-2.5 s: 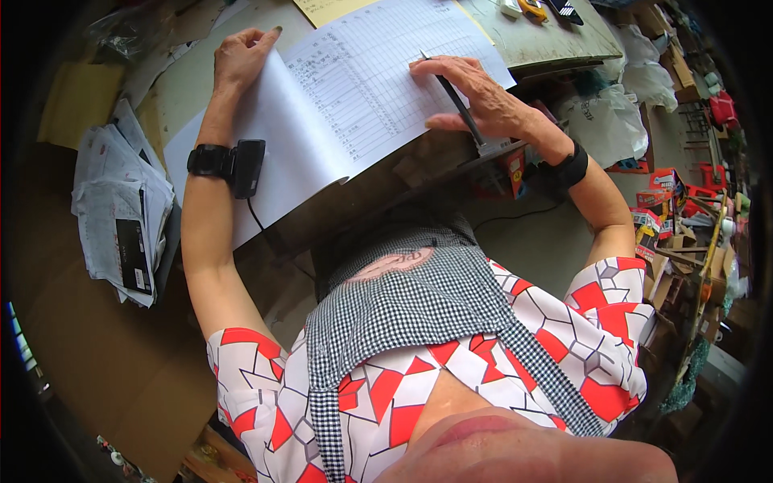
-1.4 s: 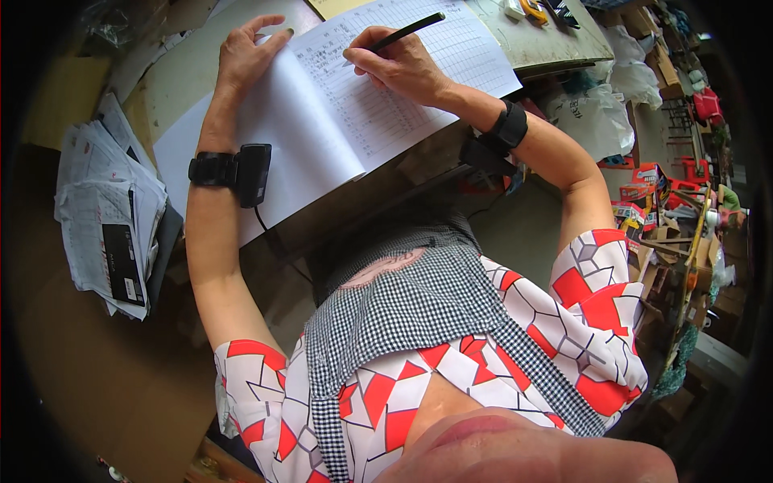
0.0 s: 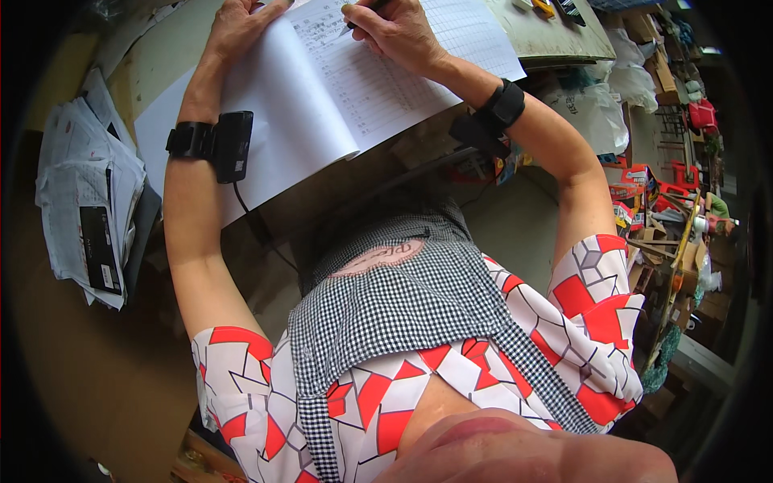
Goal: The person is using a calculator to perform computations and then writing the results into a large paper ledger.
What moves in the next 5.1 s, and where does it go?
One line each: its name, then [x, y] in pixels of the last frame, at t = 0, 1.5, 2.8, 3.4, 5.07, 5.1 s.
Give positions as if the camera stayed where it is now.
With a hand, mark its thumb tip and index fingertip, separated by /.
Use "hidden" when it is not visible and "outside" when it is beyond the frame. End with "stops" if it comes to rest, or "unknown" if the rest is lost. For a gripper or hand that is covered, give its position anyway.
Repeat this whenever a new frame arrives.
black pen: [366, 10] [370, 12] [386, 7] [377, 10] stops
right hand: [350, 10]/[352, 25] [339, 20]/[347, 28] [351, 13]/[356, 24] [345, 19]/[350, 23] [359, 13]/[371, 24] [358, 13]/[370, 24]

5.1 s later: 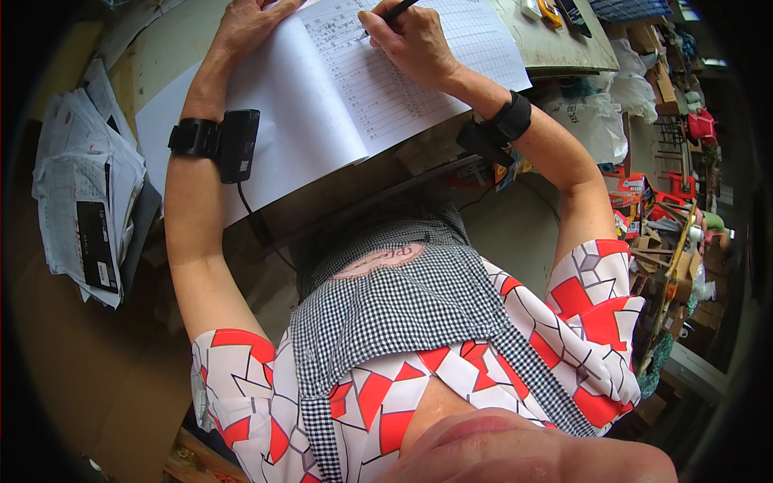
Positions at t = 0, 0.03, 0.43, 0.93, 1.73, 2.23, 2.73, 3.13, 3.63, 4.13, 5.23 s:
left hand: outside outside outside [281, 7]/outside [297, 5]/outside stops
right hand: [369, 16]/[380, 27] [368, 16]/[380, 27] [372, 15]/[382, 26] [380, 4]/[381, 20] [355, 33]/[359, 42] [352, 38]/[357, 42] [355, 35]/[360, 42] [353, 36]/[360, 43] [364, 34]/[367, 39] [359, 37]/[361, 39] [368, 32]/[373, 37]

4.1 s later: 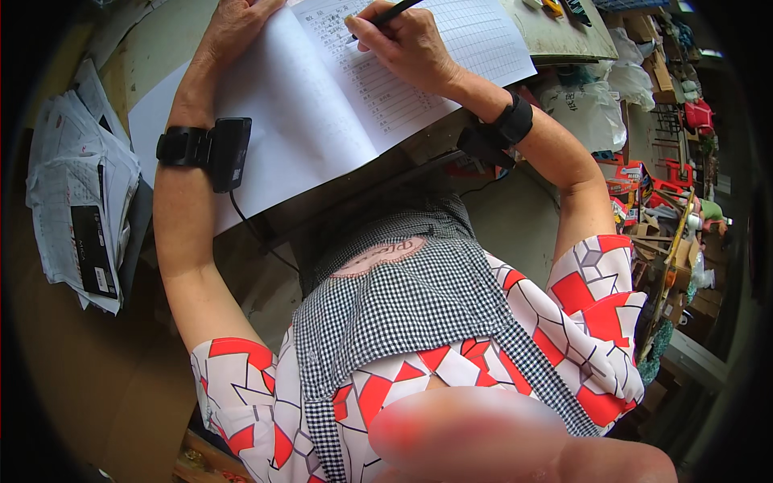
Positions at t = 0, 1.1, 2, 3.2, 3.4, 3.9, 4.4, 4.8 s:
black pen: [386, 16] [386, 15] [403, 13] [391, 16] stops
right hand: [350, 26]/[353, 29] [359, 21]/[365, 26] [372, 16]/[377, 23] [367, 17]/[372, 23] [370, 17]/[375, 24] stops

